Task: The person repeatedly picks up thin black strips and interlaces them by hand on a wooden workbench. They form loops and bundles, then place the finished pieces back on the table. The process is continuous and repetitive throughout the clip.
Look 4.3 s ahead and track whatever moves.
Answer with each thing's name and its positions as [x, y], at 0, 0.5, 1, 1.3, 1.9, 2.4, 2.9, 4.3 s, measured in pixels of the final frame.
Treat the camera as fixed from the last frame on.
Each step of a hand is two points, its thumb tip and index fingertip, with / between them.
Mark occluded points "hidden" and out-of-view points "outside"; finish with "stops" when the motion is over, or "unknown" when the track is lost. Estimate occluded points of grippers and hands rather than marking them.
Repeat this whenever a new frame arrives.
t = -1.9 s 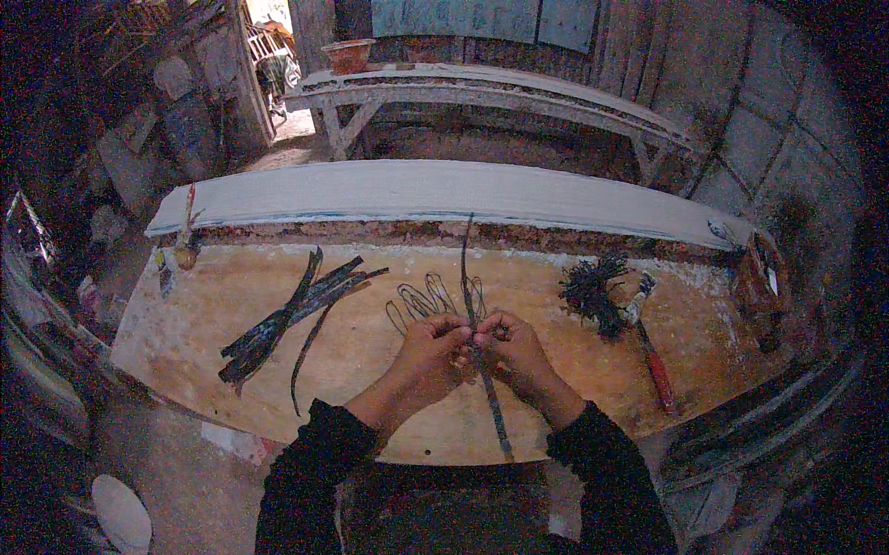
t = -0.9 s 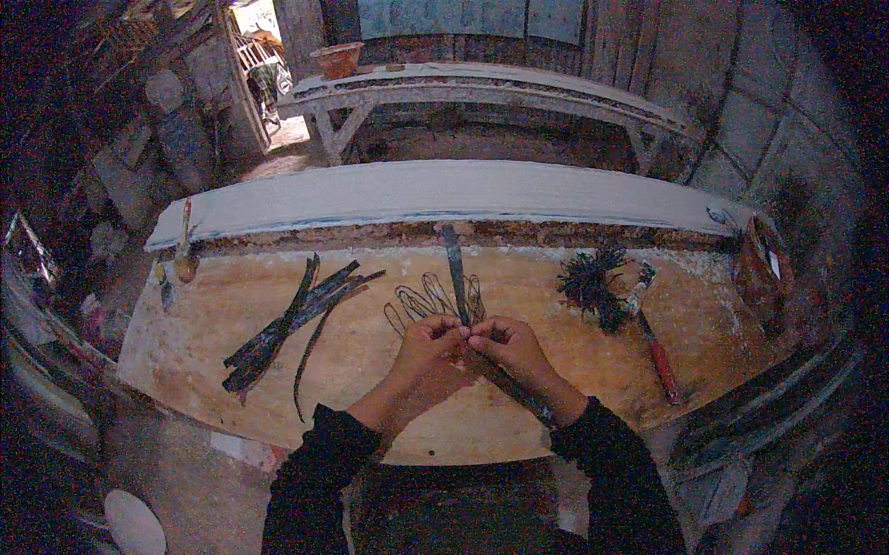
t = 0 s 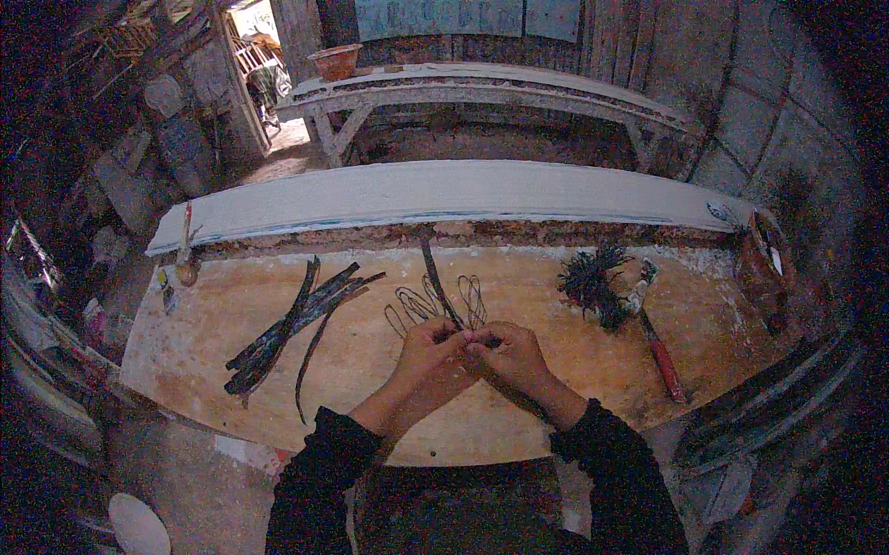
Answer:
left hand: [467, 335]/[468, 339] [462, 327]/[462, 338] [471, 329]/[467, 335] [469, 335]/[462, 334] [467, 335]/[459, 333] [464, 335]/[461, 323] stops
right hand: [468, 348]/[470, 341] [474, 341]/[476, 341] [477, 330]/[478, 335] [477, 333]/[477, 335] [469, 348]/[473, 342] [478, 339]/[485, 336] [476, 336]/[476, 337] [472, 348]/[471, 322]

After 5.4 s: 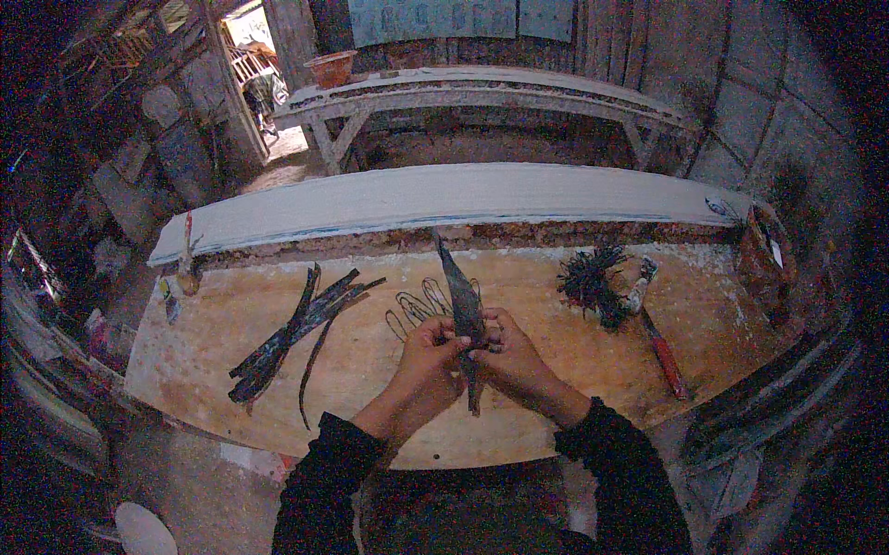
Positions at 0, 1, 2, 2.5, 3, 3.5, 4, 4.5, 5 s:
wide black strip: [469, 330] [428, 338] [466, 390] [470, 361] [463, 347] [468, 340] [467, 335] [470, 335] [470, 341]
left hand: [468, 338]/[464, 327] [403, 299]/[411, 304] [454, 326]/[451, 322] [465, 336]/[464, 330] [463, 332]/[462, 321] [474, 346]/[476, 329] [463, 333]/[469, 325] [475, 341]/[477, 335] [471, 348]/[475, 340]
right hand: [466, 351]/[470, 314] [466, 390]/[452, 363] [461, 371]/[463, 365] [469, 343]/[475, 345] [466, 358]/[471, 355] [478, 346]/[480, 341] [474, 337]/[482, 338] [477, 342]/[481, 343] [475, 346]/[479, 349]

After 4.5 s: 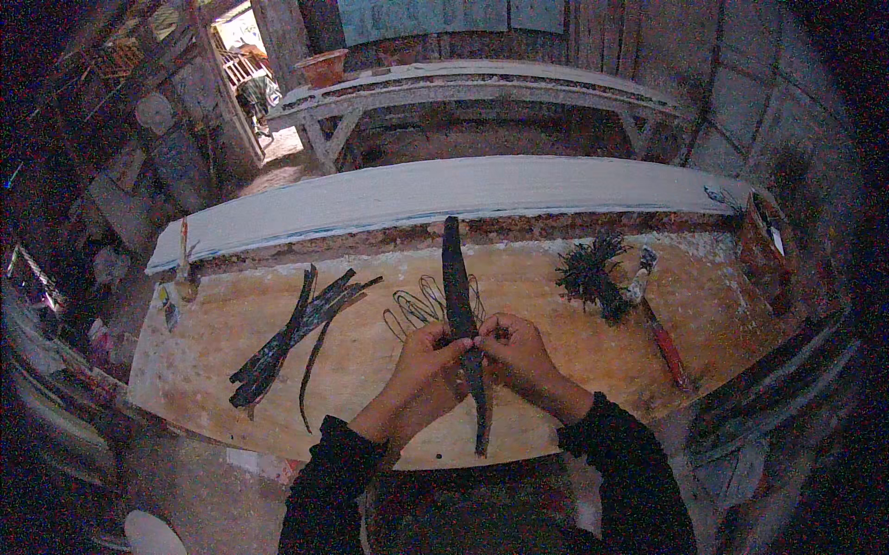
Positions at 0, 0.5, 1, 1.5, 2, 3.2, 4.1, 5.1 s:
wide black strip: [465, 334] [466, 340] [471, 342] [439, 319] [244, 315] [472, 339] stops
left hand: [471, 340]/[473, 334] [468, 347]/[471, 338] [473, 347]/[477, 339] [440, 329]/[445, 321] [213, 293]/[225, 286] [472, 337]/[473, 332] [482, 337]/[486, 332] [465, 329]/[469, 333]
right hand: [473, 341]/[478, 342] [471, 344]/[476, 347] [474, 346]/[477, 344] [485, 333]/[491, 334] [503, 321]/[508, 319] [477, 338]/[480, 337] [483, 336]/[486, 339] [484, 339]/[492, 338]

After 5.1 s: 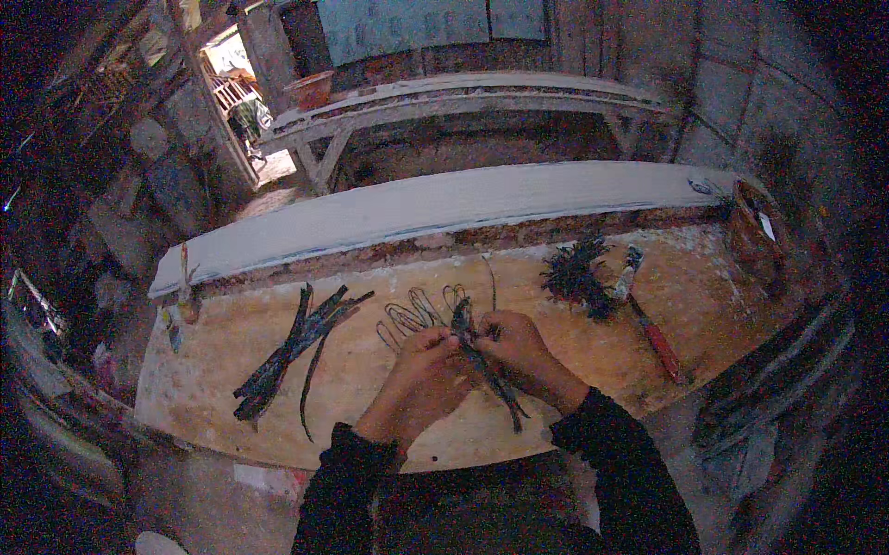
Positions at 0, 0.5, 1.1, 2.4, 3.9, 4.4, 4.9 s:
wide black strip: [464, 341] [240, 326] [463, 349] [471, 349] [460, 334] [298, 356] [243, 329]
thin black strip: hidden [494, 328] [501, 330] [497, 355] stops
left hand: [454, 335]/[458, 338] [215, 317]/[230, 306] [461, 327]/[461, 322] [469, 337]/[471, 337] [449, 333]/[457, 329] [254, 350]/[263, 329] [287, 343]/[285, 330]
right hand: [475, 344]/[484, 343] [486, 335]/[494, 332] [483, 316]/[488, 319] [472, 340]/[481, 342] [476, 332]/[483, 335] [479, 333]/[491, 332] [493, 311]/[503, 310]

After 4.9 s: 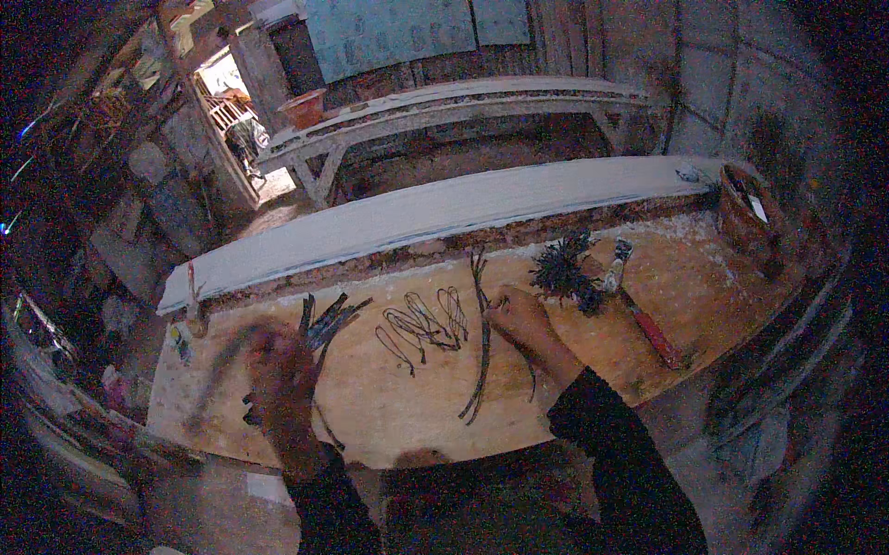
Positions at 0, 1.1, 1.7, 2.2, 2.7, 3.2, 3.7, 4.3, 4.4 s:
wide black strip: [253, 333] [443, 309] [482, 286] [447, 291] [452, 301] [432, 305] [426, 304] [413, 312] [413, 316]
thin black strip: [488, 326] [488, 306] stops
left hand: [294, 345]/[292, 334] [412, 312]/[414, 320] [423, 331]/[421, 328] [452, 336]/[456, 338] [454, 337]/[461, 336] [446, 329]/[453, 336] [448, 330]/[451, 337] [447, 331]/[445, 335] [448, 334]/[442, 337]
right hand: [489, 312]/[499, 311] [536, 282]/[529, 293] [559, 270]/[547, 245] [463, 337]/[465, 335] [461, 342]/[465, 339] [460, 341]/[459, 335] [461, 353]/[463, 344] [462, 336]/[460, 335] [461, 336]/[457, 339]

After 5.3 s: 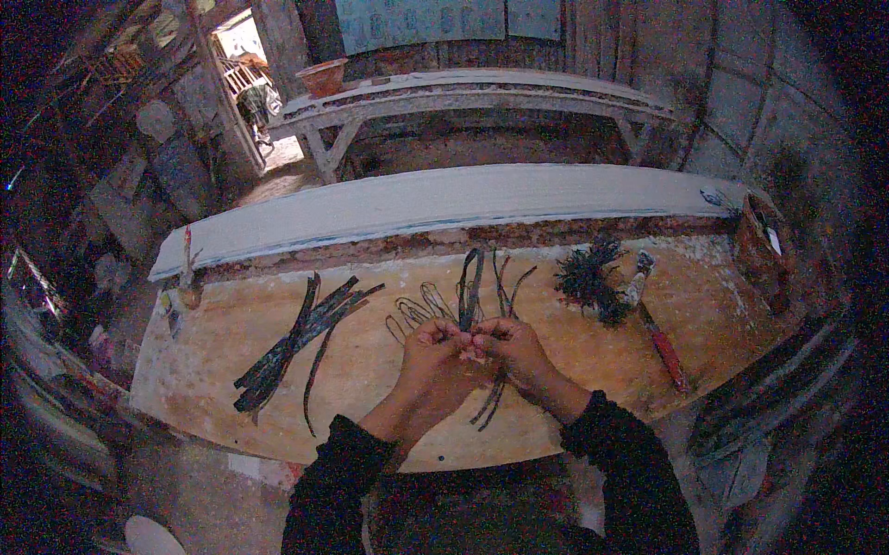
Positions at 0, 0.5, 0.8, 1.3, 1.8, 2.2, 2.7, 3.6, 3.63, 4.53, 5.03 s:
wide black strip: [469, 291] [495, 301] [495, 315] [476, 333] [504, 311] [479, 334] [479, 332] [474, 324] [473, 324] [477, 338] [470, 335]
left hand: [466, 334]/[459, 331] [466, 333]/[467, 333] [472, 334]/[474, 332] [468, 343]/[469, 336] [467, 335]/[463, 325] [472, 348]/[463, 332] [468, 343]/[441, 318] [469, 344]/[450, 328] [468, 342]/[450, 328] [470, 343]/[477, 336] [459, 334]/[458, 331]

